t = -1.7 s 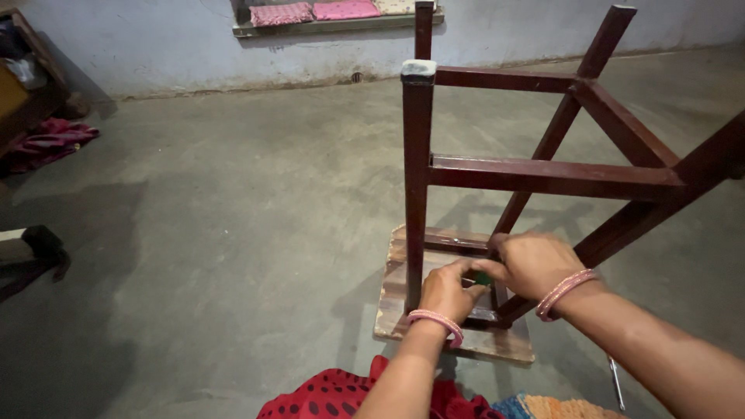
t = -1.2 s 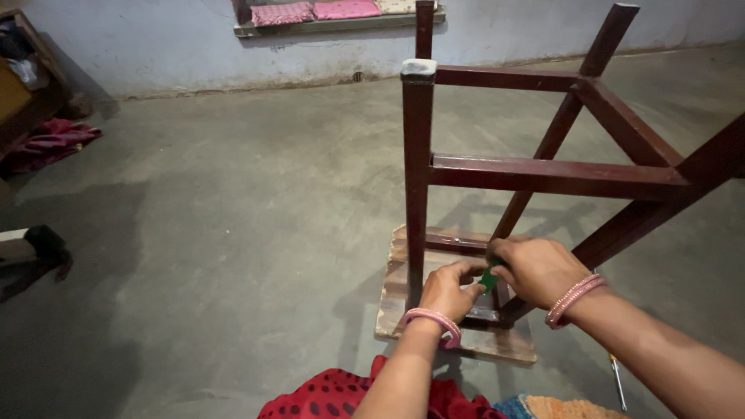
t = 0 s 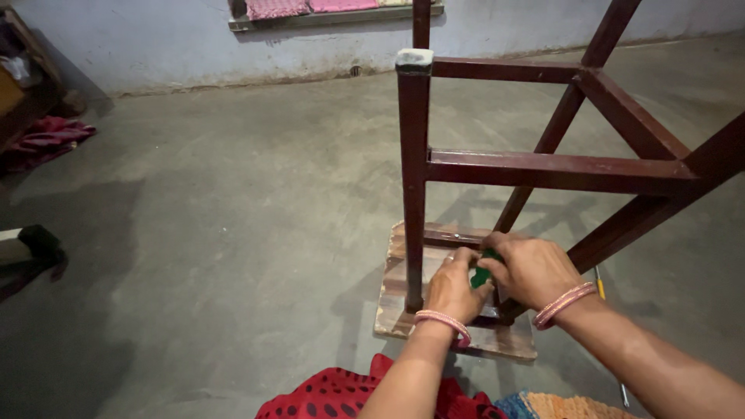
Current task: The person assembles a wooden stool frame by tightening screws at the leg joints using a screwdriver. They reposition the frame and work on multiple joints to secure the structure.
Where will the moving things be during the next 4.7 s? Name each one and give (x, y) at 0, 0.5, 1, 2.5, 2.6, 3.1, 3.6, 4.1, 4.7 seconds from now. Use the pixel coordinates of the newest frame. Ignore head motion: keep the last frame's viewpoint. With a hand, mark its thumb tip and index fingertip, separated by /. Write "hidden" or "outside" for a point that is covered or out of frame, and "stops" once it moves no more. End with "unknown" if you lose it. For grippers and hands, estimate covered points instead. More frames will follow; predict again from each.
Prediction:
left hand: (488, 285)/(473, 260) (488, 284)/(483, 259) (488, 284)/(486, 260) (491, 292)/(483, 275) (495, 292)/(490, 276) (489, 288)/(472, 269) (486, 287)/(475, 271) (491, 286)/(484, 265) (490, 286)/(469, 266)
right hand: (484, 263)/(490, 245) (483, 265)/(495, 245) (485, 266)/(487, 242) (482, 272)/(497, 261) (483, 271)/(497, 265) (479, 268)/(504, 254) (484, 277)/(480, 247) (489, 275)/(482, 247) (482, 270)/(494, 248)

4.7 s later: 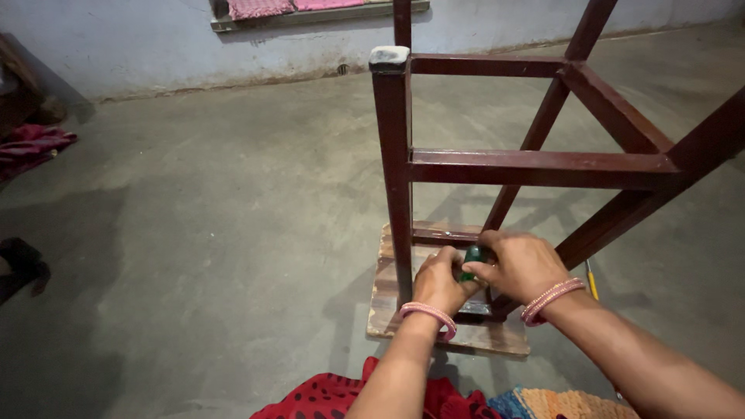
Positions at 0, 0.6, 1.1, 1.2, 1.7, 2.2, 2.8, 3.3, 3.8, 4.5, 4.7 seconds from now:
left hand: (481, 284)/(460, 266) (480, 283)/(464, 263) (482, 287)/(472, 263) (483, 284)/(475, 264) (484, 280)/(474, 259) (478, 281)/(468, 267) (482, 280)/(472, 256) (479, 281)/(470, 264) (478, 284)/(466, 268) (480, 287)/(469, 269) (481, 283)/(473, 262)

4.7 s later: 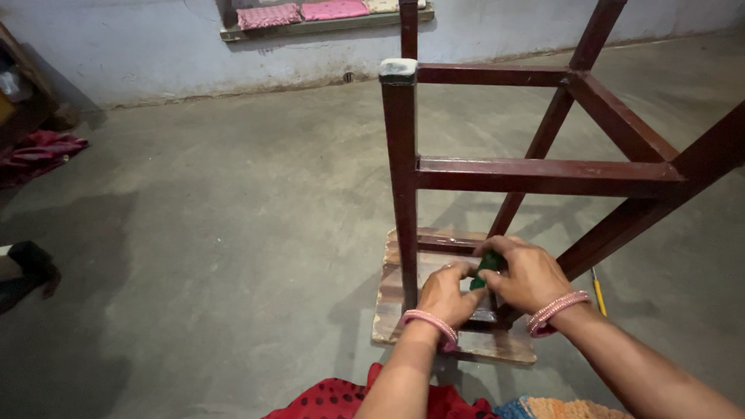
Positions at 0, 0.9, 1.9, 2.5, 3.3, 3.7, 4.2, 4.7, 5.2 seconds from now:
green-handled screwdriver: (482, 276) (479, 274) (465, 269) (414, 286) (374, 283) (376, 283) stops
left hand: (486, 290)/(477, 269) (486, 289)/(475, 266) (469, 281)/(460, 261) (422, 296)/(416, 275) (387, 287)/(382, 279) (388, 284)/(384, 280) stops
right hand: (485, 275)/(483, 253) (484, 275)/(483, 251) (510, 268)/(494, 236) (494, 312)/(490, 300) (457, 318)/(468, 313) (456, 313)/(468, 311) (460, 313)/(465, 311) (469, 317)/(463, 309) (470, 309)/(460, 304)

